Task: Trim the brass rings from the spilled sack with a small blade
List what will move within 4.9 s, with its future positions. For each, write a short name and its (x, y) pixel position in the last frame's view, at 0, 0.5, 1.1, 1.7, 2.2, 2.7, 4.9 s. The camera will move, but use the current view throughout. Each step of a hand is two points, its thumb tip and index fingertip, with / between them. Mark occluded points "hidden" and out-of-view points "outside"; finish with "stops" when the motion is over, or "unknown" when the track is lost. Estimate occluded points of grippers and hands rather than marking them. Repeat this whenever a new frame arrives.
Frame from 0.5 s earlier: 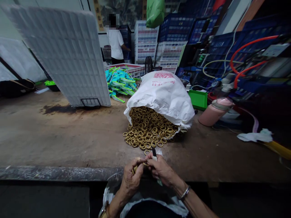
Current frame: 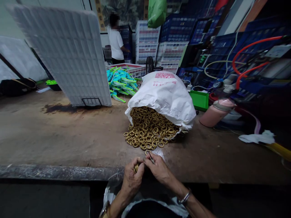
small dark trimming blade: (151, 159) (153, 155) (152, 156) (154, 156) (148, 166) (148, 167) (145, 167)
brass ring: (148, 153) (148, 153) (148, 153) (148, 153) (148, 153) (148, 153) (141, 168)
right hand: (144, 158)/(146, 164) (145, 156)/(147, 165) (145, 156)/(146, 165) (146, 156)/(149, 165) (151, 171)/(144, 168) (154, 171)/(146, 166) (142, 169)/(145, 170)

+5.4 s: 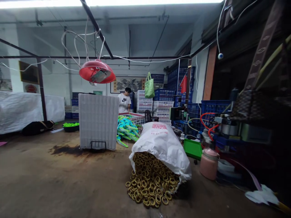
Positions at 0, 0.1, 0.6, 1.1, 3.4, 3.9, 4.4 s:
small dark trimming blade: outside (151, 217) (151, 207) outside hidden hidden (157, 205)
brass ring: outside outside (144, 214) (142, 206) hidden hidden hidden

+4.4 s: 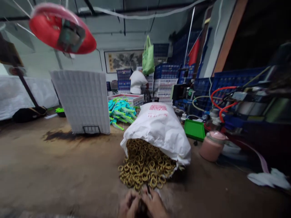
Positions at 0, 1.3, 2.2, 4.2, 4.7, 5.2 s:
small dark trimming blade: (149, 191) (141, 209) (147, 176) hidden hidden (149, 193)
right hand: (140, 190)/(140, 193) (148, 212)/(139, 204) (152, 180)/(145, 174) unknown

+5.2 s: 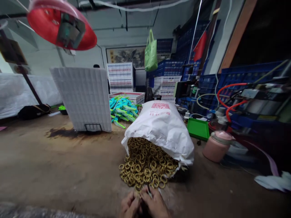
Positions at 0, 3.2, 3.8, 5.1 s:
small dark trimming blade: (150, 191) hidden (147, 189) (142, 196)

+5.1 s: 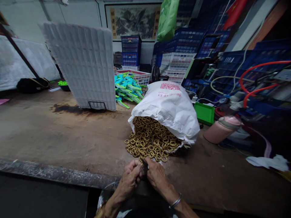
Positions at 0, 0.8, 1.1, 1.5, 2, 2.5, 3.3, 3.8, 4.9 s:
small dark trimming blade: (145, 165) (151, 147) (151, 149) (151, 151) (151, 159) (149, 158) (144, 166) (152, 149) (150, 155)
handful of brass rings: hidden (135, 173) (136, 172) (135, 170) hidden hidden hidden (133, 176) (133, 165)
left hand: (142, 165)/(141, 171) (137, 159)/(138, 164) (141, 160)/(139, 162) (141, 160)/(140, 160) (142, 159)/(142, 163) (141, 160)/(140, 166) (141, 162)/(139, 168) (138, 160)/(140, 167) (143, 160)/(143, 164)
right hand: (152, 169)/(146, 164) (156, 150)/(152, 148) (156, 152)/(151, 148) (152, 151)/(148, 150) (143, 156)/(143, 163) (141, 157)/(142, 162) (150, 170)/(142, 166) (154, 151)/(152, 148) (143, 155)/(145, 160)

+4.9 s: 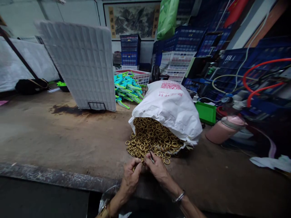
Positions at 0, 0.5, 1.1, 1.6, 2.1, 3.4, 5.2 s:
small dark trimming blade: (152, 157) (152, 163) (153, 161) (168, 158) (168, 167) (148, 186) (157, 166)
handful of brass rings: (135, 168) hidden hidden (140, 184) (142, 178) (135, 188) (137, 180)
brass ring: (144, 162) (145, 164) (146, 172) hidden hidden hidden hidden
brass ring: hidden hidden hidden hidden (158, 168) (145, 179) hidden
left hand: (145, 162)/(144, 166) (144, 163)/(143, 169) (147, 171)/(146, 177) (146, 171)/(147, 169) (151, 175)/(149, 175) (145, 182)/(143, 188) (147, 176)/(145, 174)
right hand: (144, 157)/(146, 162) (147, 160)/(147, 165) (159, 169)/(153, 163) (168, 161)/(168, 159) (161, 166)/(161, 167) (153, 192)/(145, 186) (147, 169)/(146, 171)

